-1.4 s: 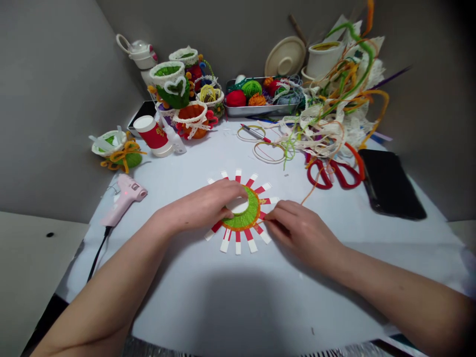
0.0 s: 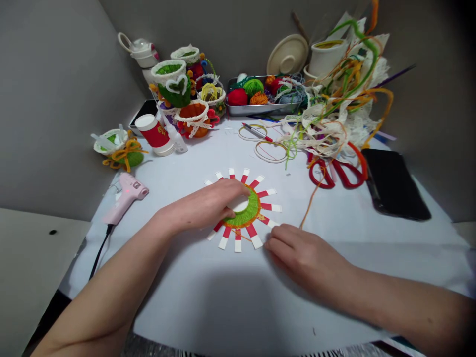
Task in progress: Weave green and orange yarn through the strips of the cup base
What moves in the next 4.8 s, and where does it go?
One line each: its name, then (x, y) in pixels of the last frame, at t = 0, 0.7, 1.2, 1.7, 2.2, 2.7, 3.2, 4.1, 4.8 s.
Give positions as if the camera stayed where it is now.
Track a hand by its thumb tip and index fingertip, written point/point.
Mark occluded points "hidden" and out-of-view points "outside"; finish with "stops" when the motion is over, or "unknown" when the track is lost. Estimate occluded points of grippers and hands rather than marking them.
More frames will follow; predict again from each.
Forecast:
orange yarn strand: (303, 220) (320, 207) (310, 208) (307, 220) (327, 211) (327, 211) (310, 214) (325, 210) (312, 202)
left hand: (232, 211)/(250, 203) (246, 216)/(250, 192) (229, 209)/(251, 201) (228, 212)/(246, 207) (226, 212)/(246, 207) (241, 213)/(249, 192) (227, 212)/(248, 209) (227, 213)/(249, 208) (228, 207)/(244, 210)
right hand: (272, 245)/(274, 258) (268, 213)/(266, 219) (271, 230)/(268, 237) (278, 246)/(278, 258) (269, 208)/(268, 214) (267, 210)/(266, 215) (274, 239)/(275, 249) (267, 207)/(266, 213) (274, 223)/(269, 229)

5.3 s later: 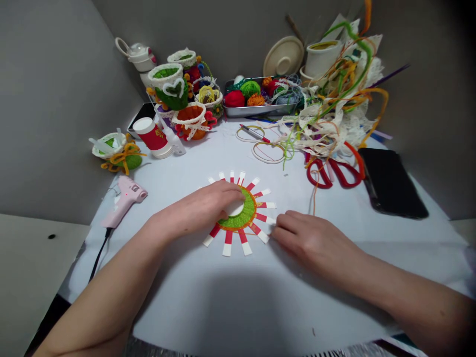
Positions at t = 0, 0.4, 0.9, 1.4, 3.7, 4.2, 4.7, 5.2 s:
orange yarn strand: (314, 209) (319, 202) (314, 197) (303, 215) (316, 199) (307, 198) (308, 215) (314, 203)
right hand: (277, 233)/(280, 244) (269, 209)/(269, 214) (269, 214)/(265, 218) (273, 250)/(276, 259) (267, 209)/(268, 217) (269, 218)/(263, 222) (274, 243)/(275, 253) (265, 216)/(266, 219)

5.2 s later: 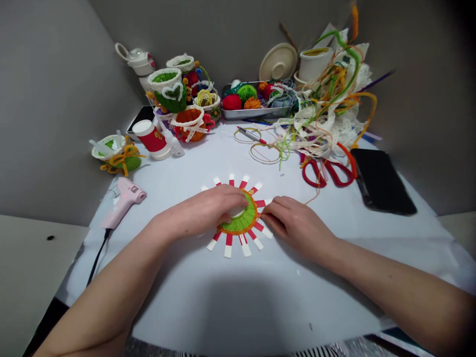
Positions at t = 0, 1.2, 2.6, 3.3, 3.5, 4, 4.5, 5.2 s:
orange yarn strand: (309, 201) (298, 218) (304, 197) (304, 215) (308, 209) (314, 201) (314, 201) (306, 212)
right hand: (262, 215)/(263, 218) (271, 251)/(269, 261) (261, 213)/(264, 218) (271, 244)/(275, 256) (273, 239)/(278, 249) (266, 211)/(266, 216) (264, 211)/(263, 216) (276, 240)/(279, 251)

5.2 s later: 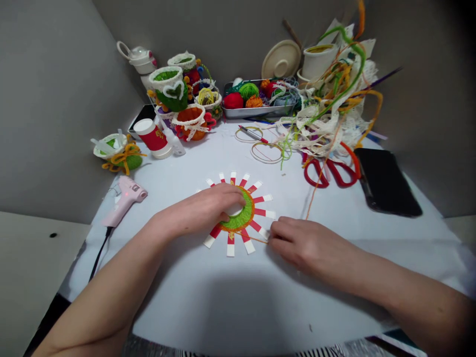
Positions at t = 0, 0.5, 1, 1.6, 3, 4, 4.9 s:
orange yarn strand: (308, 212) (312, 193) (312, 194) (307, 199) (311, 194) (311, 212) (308, 194)
left hand: (224, 213)/(244, 216) (224, 215)/(242, 217) (236, 216)/(246, 200) (217, 215)/(244, 217) (236, 218)/(242, 198) (232, 213)/(243, 218) (236, 219)/(243, 200)
right hand: (276, 241)/(280, 252) (269, 210)/(268, 215) (267, 206)/(265, 210) (276, 226)/(267, 235) (265, 207)/(266, 213) (276, 239)/(281, 252) (264, 207)/(264, 213)

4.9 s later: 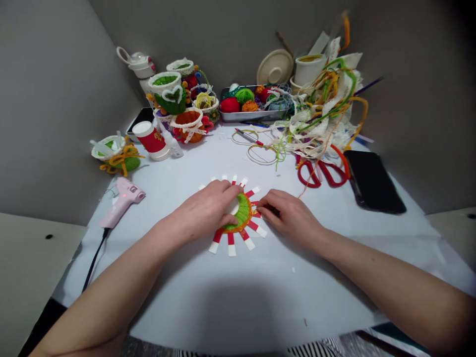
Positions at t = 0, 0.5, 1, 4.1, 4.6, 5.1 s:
orange yarn strand: (301, 193) (299, 191) (299, 210) (290, 186) (296, 193) (294, 189)
left hand: (233, 218)/(240, 200) (222, 208)/(233, 211) (224, 209)/(234, 212) (219, 216)/(239, 217) (225, 217)/(239, 211) (228, 214)/(240, 219)
right hand: (260, 206)/(260, 213) (262, 212)/(258, 217) (266, 239)/(266, 250) (266, 220)/(263, 223) (256, 219)/(259, 222) (271, 224)/(267, 234)

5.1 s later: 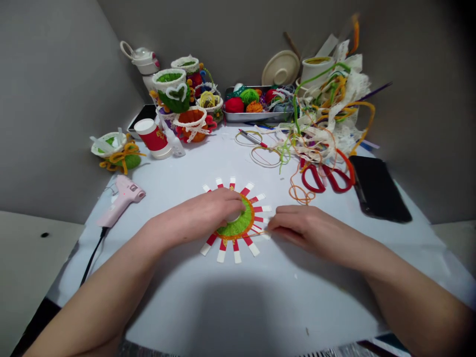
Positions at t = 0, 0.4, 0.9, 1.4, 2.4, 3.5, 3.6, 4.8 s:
orange yarn strand: (299, 194) (303, 201) (305, 205) (298, 195) (298, 192) (296, 196) (299, 200) (319, 215)
left hand: (230, 218)/(242, 222) (225, 217)/(240, 225) (225, 216)/(238, 226) (224, 216)/(234, 227) (226, 214)/(247, 201) (223, 215)/(244, 213) (223, 215)/(244, 214) (219, 214)/(241, 215)
right hand: (274, 229)/(269, 239) (276, 242)/(275, 257) (275, 248)/(271, 255) (269, 226)/(268, 232) (262, 215)/(260, 220) (301, 183)/(297, 183) (309, 176)/(307, 173) (268, 243)/(264, 250)

